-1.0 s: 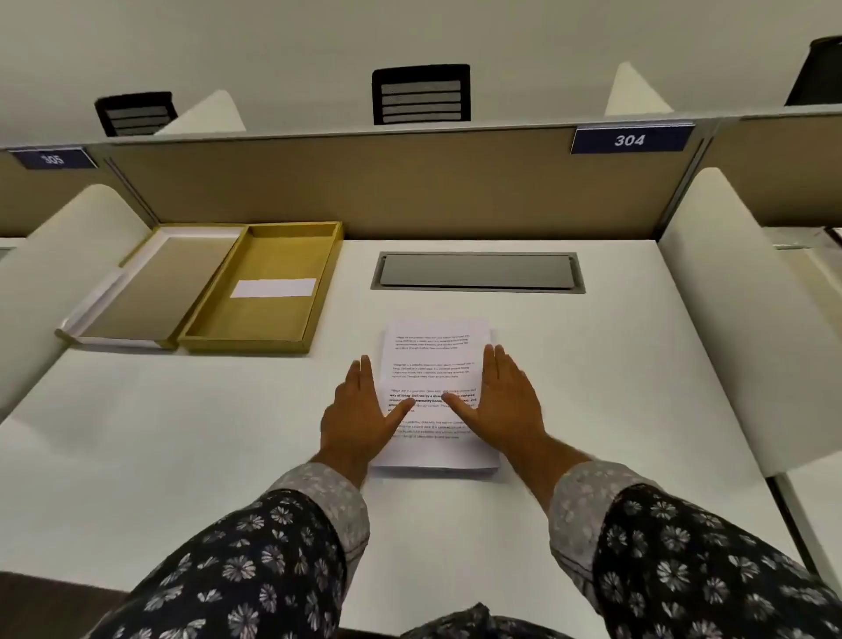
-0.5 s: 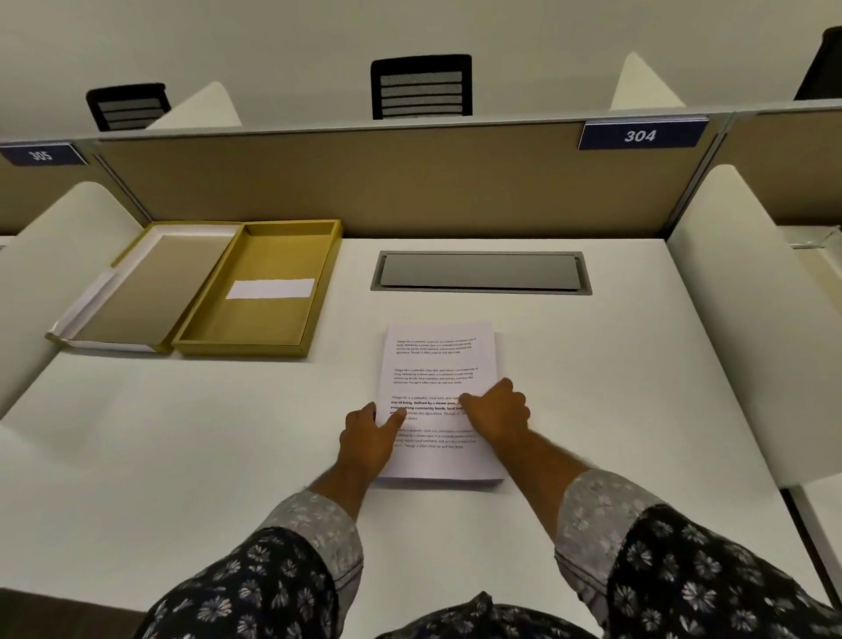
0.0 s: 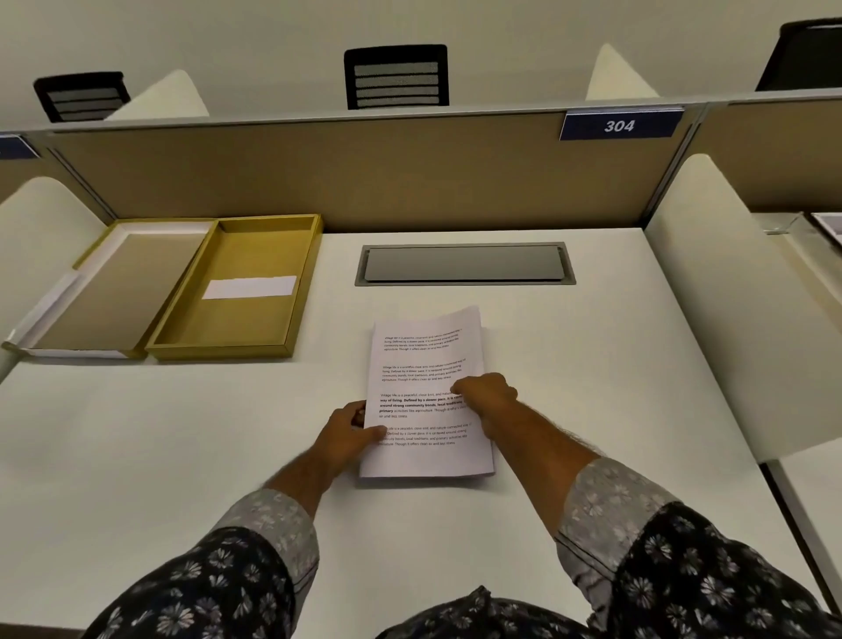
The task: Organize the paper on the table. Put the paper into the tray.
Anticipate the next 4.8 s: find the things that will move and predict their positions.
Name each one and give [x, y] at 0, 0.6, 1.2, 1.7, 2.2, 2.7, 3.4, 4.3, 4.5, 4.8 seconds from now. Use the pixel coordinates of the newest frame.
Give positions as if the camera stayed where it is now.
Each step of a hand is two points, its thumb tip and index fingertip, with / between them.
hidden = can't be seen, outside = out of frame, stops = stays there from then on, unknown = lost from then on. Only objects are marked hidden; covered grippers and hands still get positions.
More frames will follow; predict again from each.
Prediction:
stack of printed white paper: [426, 393] [425, 396] [420, 338] [422, 371] [423, 365] [387, 342] [225, 270] [244, 288] [243, 289] [236, 286]
left hand: [384, 434]/[378, 412] [379, 425]/[371, 408] [370, 362]/[366, 336] [374, 396]/[369, 370] [387, 423]/[381, 404] [340, 414]/[337, 392] [187, 317]/[184, 299] [205, 326]/[205, 299] [206, 324]/[201, 300] [202, 323]/[189, 296]
right hand: [453, 390]/[475, 387] [455, 406]/[468, 391] [448, 376]/[460, 343] [455, 397]/[459, 364] [463, 421]/[452, 395] [413, 410]/[421, 381] [243, 311]/[257, 294] [266, 323]/[288, 316] [262, 322]/[286, 314] [250, 326]/[274, 319]

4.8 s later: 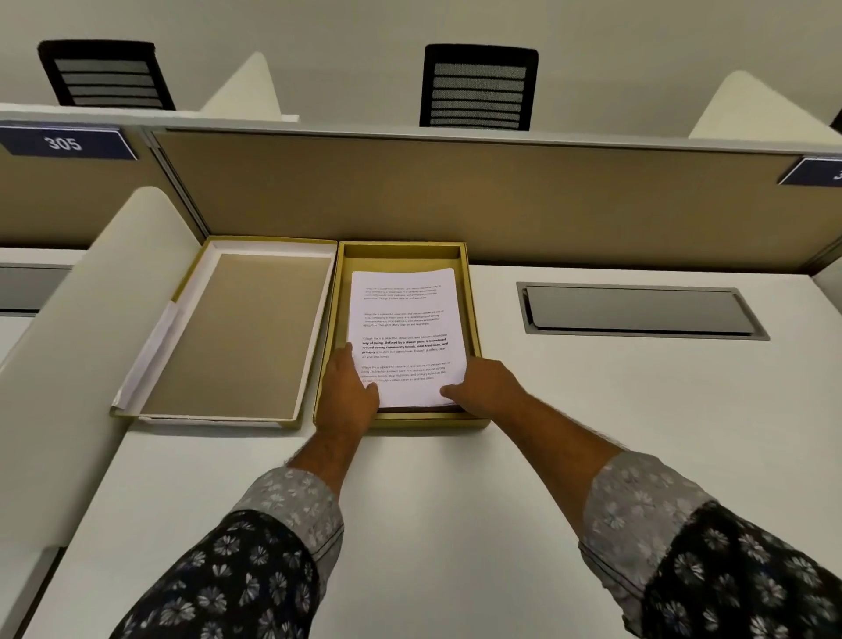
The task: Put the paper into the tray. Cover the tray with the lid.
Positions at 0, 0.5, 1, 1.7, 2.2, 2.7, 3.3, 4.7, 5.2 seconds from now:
yellow box lid with white panel: [237, 329] [237, 329] [243, 330] [231, 321] [275, 284] [356, 296] [380, 330] [404, 334] [405, 340]
left hand: [375, 384]/[353, 348] [331, 420]/[308, 396] [191, 417]/[156, 423] [136, 388]/[83, 386] [241, 361]/[167, 311] [407, 392]/[385, 349] [329, 416]/[309, 407] [364, 342]/[335, 305] [389, 315]/[354, 283]
right hand: [441, 391]/[456, 378] [430, 426]/[429, 394] [305, 454]/[310, 420] [280, 422]/[285, 426] [302, 402]/[310, 397] [404, 334]/[409, 342] [475, 380]/[475, 393] [450, 323]/[474, 294] [436, 306]/[464, 282]

